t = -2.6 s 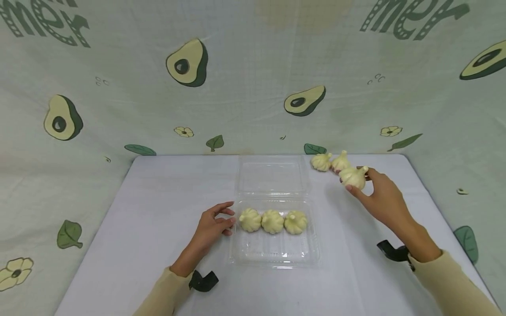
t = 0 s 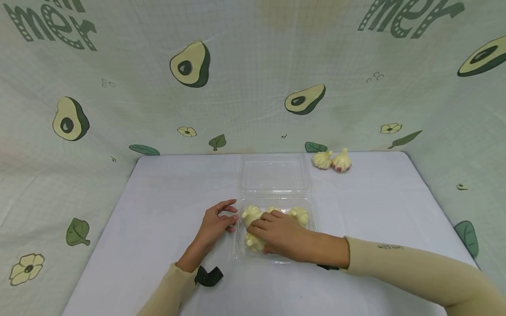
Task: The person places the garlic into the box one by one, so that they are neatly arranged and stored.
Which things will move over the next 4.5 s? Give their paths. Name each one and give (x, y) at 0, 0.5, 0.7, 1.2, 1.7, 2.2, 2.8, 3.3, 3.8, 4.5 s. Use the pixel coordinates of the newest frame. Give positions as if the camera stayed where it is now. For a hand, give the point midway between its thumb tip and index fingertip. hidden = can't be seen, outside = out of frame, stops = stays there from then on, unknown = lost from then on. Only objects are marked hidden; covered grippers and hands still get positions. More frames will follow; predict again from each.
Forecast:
right hand: (257, 245) (254, 248) (255, 247) (254, 248) (254, 248) (263, 239) (316, 196) (353, 173) (356, 166) (352, 162)

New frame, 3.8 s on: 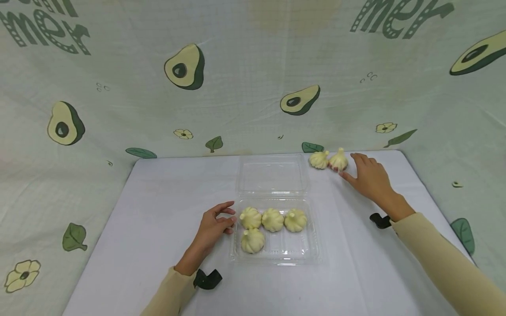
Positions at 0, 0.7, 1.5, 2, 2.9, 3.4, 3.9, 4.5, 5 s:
garlic bulb with purple base: (338, 162) (338, 162) (338, 161) (338, 160) (340, 169) (310, 202) (289, 231) (281, 237) (277, 242)
right hand: (352, 165) (348, 162) (344, 160) (343, 161) (346, 171) (313, 205) (291, 235) (281, 244) (278, 247)

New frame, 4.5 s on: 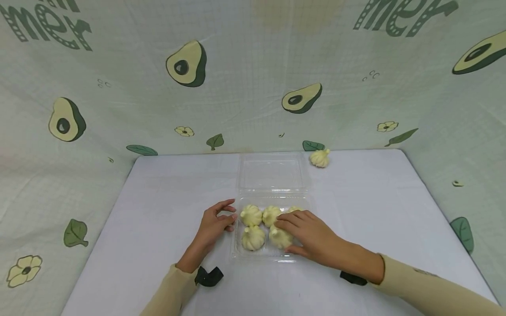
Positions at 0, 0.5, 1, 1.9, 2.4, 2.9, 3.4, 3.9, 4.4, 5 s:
right hand: (282, 242) (279, 245) (278, 246) (280, 244) (299, 210) (330, 178) (340, 169) (339, 165) (332, 161) (329, 158)

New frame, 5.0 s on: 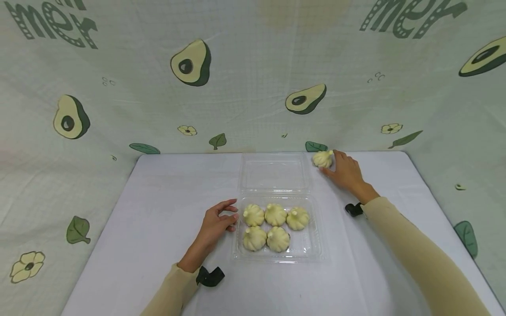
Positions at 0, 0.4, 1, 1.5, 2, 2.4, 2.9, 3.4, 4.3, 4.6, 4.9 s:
white garlic bulb: (323, 159) (323, 160) (323, 162) (321, 173) (316, 196) (309, 215) (304, 232) (304, 236) (302, 238) stops
right hand: (332, 160) (329, 159) (329, 163) (327, 173) (320, 198) (315, 218) (308, 235) (306, 239) (304, 241) stops

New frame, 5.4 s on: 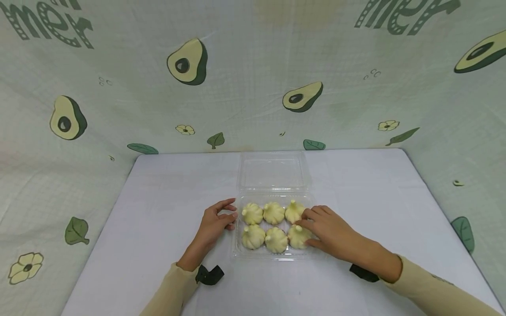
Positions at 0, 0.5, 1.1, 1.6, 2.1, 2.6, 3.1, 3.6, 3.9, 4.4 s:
right hand: (304, 238) (306, 233) (318, 194) (317, 185) (314, 185) stops

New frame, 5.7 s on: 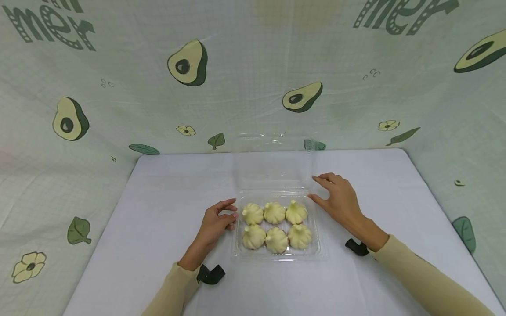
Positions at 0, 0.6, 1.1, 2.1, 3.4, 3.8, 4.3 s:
clear plastic clamshell box: (276, 223) (276, 223) (276, 222) (277, 224) (275, 207) stops
left hand: (237, 210) (237, 210) (234, 208) (236, 207) (235, 193) stops
right hand: (315, 189) (319, 196) (323, 199) (324, 201) (322, 236) stops

